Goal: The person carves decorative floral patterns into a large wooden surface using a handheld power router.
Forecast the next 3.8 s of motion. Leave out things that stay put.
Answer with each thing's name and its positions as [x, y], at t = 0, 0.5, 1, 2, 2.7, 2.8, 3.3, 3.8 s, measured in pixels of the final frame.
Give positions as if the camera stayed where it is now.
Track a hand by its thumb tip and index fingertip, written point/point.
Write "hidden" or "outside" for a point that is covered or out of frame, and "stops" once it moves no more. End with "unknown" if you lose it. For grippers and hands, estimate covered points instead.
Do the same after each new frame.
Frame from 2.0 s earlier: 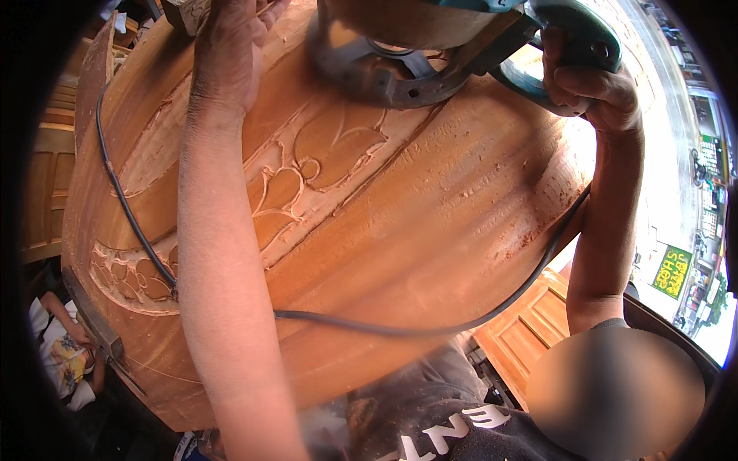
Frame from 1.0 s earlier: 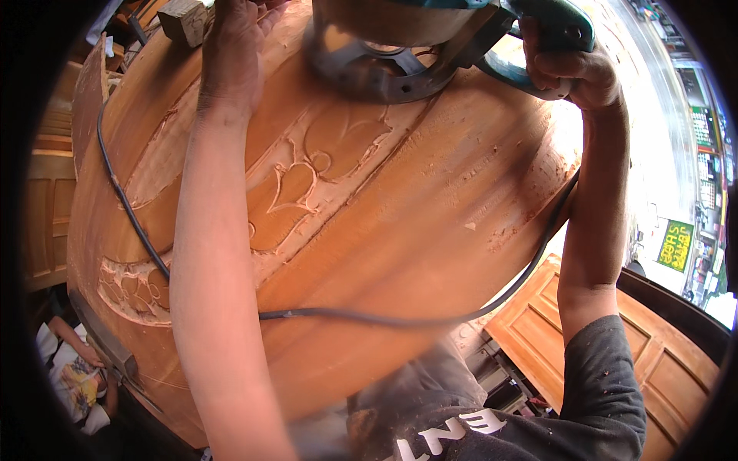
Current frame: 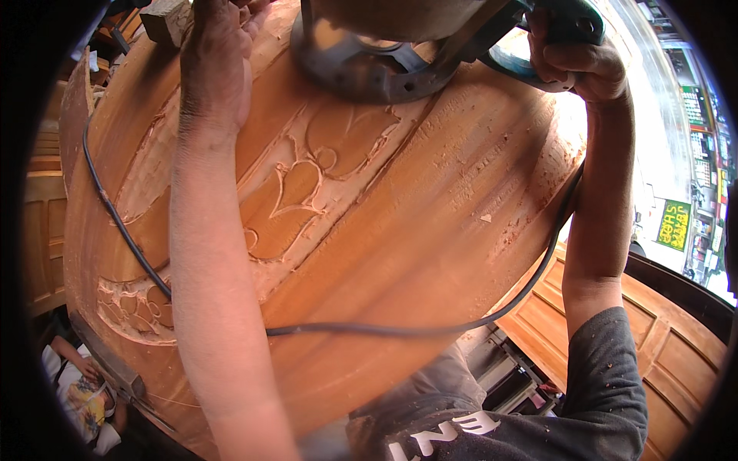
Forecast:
teal and grey power router: [411, 27] [406, 33] [400, 35] [399, 41] [395, 47] [390, 50] stops
left hand: outside outside outside [170, 6]/outside [159, 19]/outside [154, 25]/outside [159, 38]/outside [164, 39]/outside
right hand: [563, 60]/outside [564, 58]/outside [554, 57]/outside [556, 63]/[505, 3] [554, 68]/[505, 1] [546, 62]/outside [574, 67]/[504, 10] [573, 68]/[498, 3]

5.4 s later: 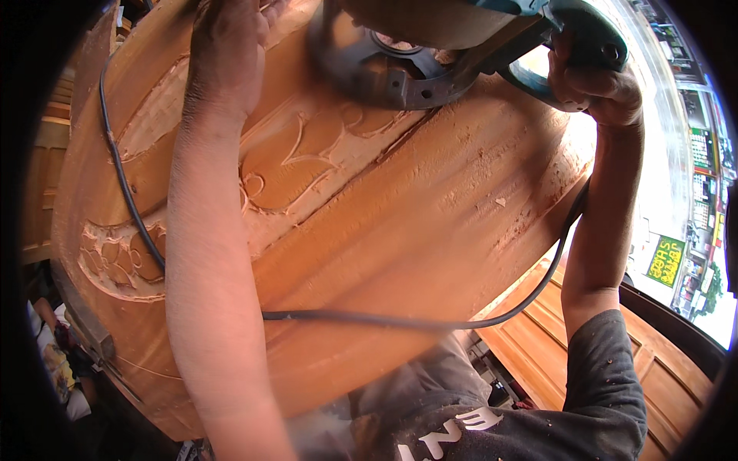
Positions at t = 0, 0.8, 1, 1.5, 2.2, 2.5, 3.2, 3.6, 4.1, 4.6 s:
teal and grey power router: [435, 33] [438, 37] [439, 37] [438, 40] [441, 47] [443, 46] [443, 48] [440, 45] [435, 44] [431, 45]
right hand: [580, 81]/[556, 47] [578, 80]/[558, 53] [578, 83]/[560, 54] [588, 86]/[555, 39] [612, 83]/[555, 5] [585, 64]/outside [581, 87]/[543, 11] [595, 92]/[545, 6] [578, 87]/[556, 53] [580, 91]/[558, 57]

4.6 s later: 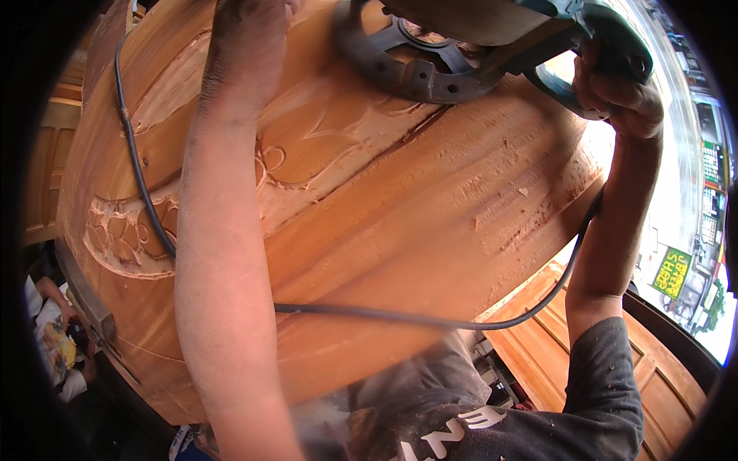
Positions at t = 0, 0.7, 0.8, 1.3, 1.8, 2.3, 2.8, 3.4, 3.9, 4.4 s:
teal and grey power router: [462, 31] [468, 20] [475, 18] [463, 29] [471, 37] [476, 39] [483, 35] [480, 31] [475, 35] [476, 36]
right hand: [603, 89]/[582, 55] [596, 88]/[577, 58] [598, 90]/[579, 61] [599, 85]/[551, 7] [612, 84]/[586, 11] [610, 91]/[588, 14] [621, 100]/[575, 9] [638, 98]/[578, 9] [621, 97]/[590, 45] [619, 90]/[572, 6]

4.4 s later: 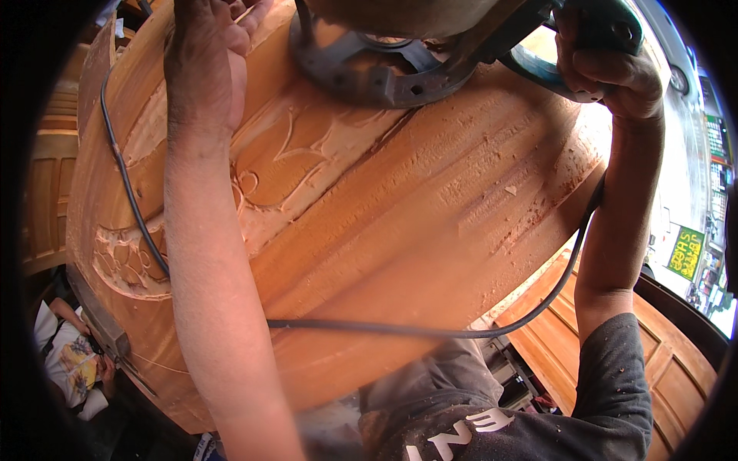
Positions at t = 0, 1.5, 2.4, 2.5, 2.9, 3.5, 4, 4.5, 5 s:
teal and grey power router: [428, 28] [413, 26] [401, 15] [401, 16] [404, 19] [396, 25] [395, 22] stops
left hand: [126, 22]/outside outside [143, 37]/outside [140, 44]/outside [139, 25]/outside outside outside outside [155, 8]/outside
right hand: [606, 65]/outside [585, 61]/outside [574, 55]/[547, 19] [575, 56]/[548, 20] [577, 59]/[549, 19] [576, 50]/outside [577, 52]/outside [571, 54]/[538, 21] [571, 57]/[543, 22]

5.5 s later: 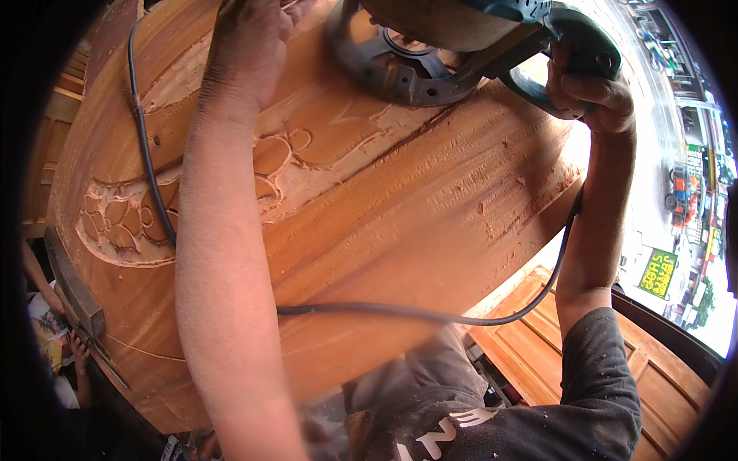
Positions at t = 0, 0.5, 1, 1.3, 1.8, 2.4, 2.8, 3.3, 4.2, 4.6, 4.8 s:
teal and grey power router: [447, 35] [443, 38] [447, 43] [442, 43] [436, 43] [434, 44] [439, 45] [427, 46] [426, 52] stops
right hand: [573, 85]/[554, 54] [574, 85]/[555, 54] [573, 87]/[554, 57] [571, 86]/[552, 56] [568, 86]/[548, 57] [568, 88]/[549, 58] [571, 89]/[554, 60] [563, 88]/[544, 59] [565, 92]/[543, 59] [585, 95]/[522, 9] [589, 91]/[522, 13]

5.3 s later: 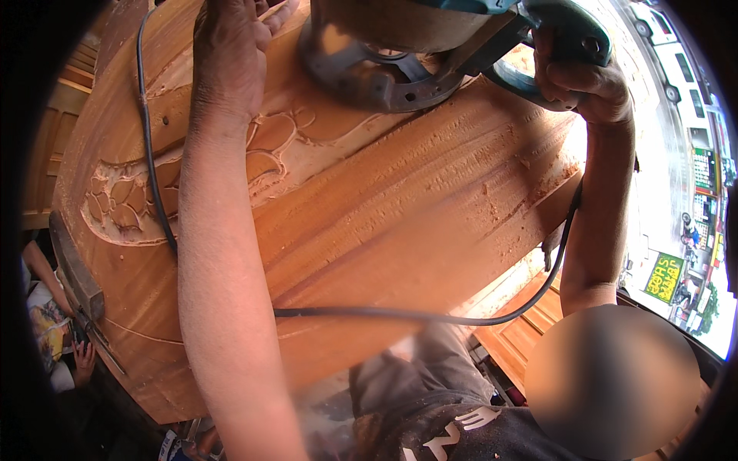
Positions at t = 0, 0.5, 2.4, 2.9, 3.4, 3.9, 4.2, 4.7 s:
teal and grey power router: [423, 36] [423, 38] [416, 48] [415, 49] [419, 48] [418, 50] [414, 55] [412, 48]
left hand: outside outside outside outside [190, 1]/outside outside outside outside
right hand: [561, 72]/[537, 44] [560, 75]/[537, 47] [561, 82]/[541, 51] [558, 81]/[537, 51] [560, 85]/[539, 57] [559, 86]/[537, 51] [567, 85]/[534, 38] [573, 77]/[528, 19]

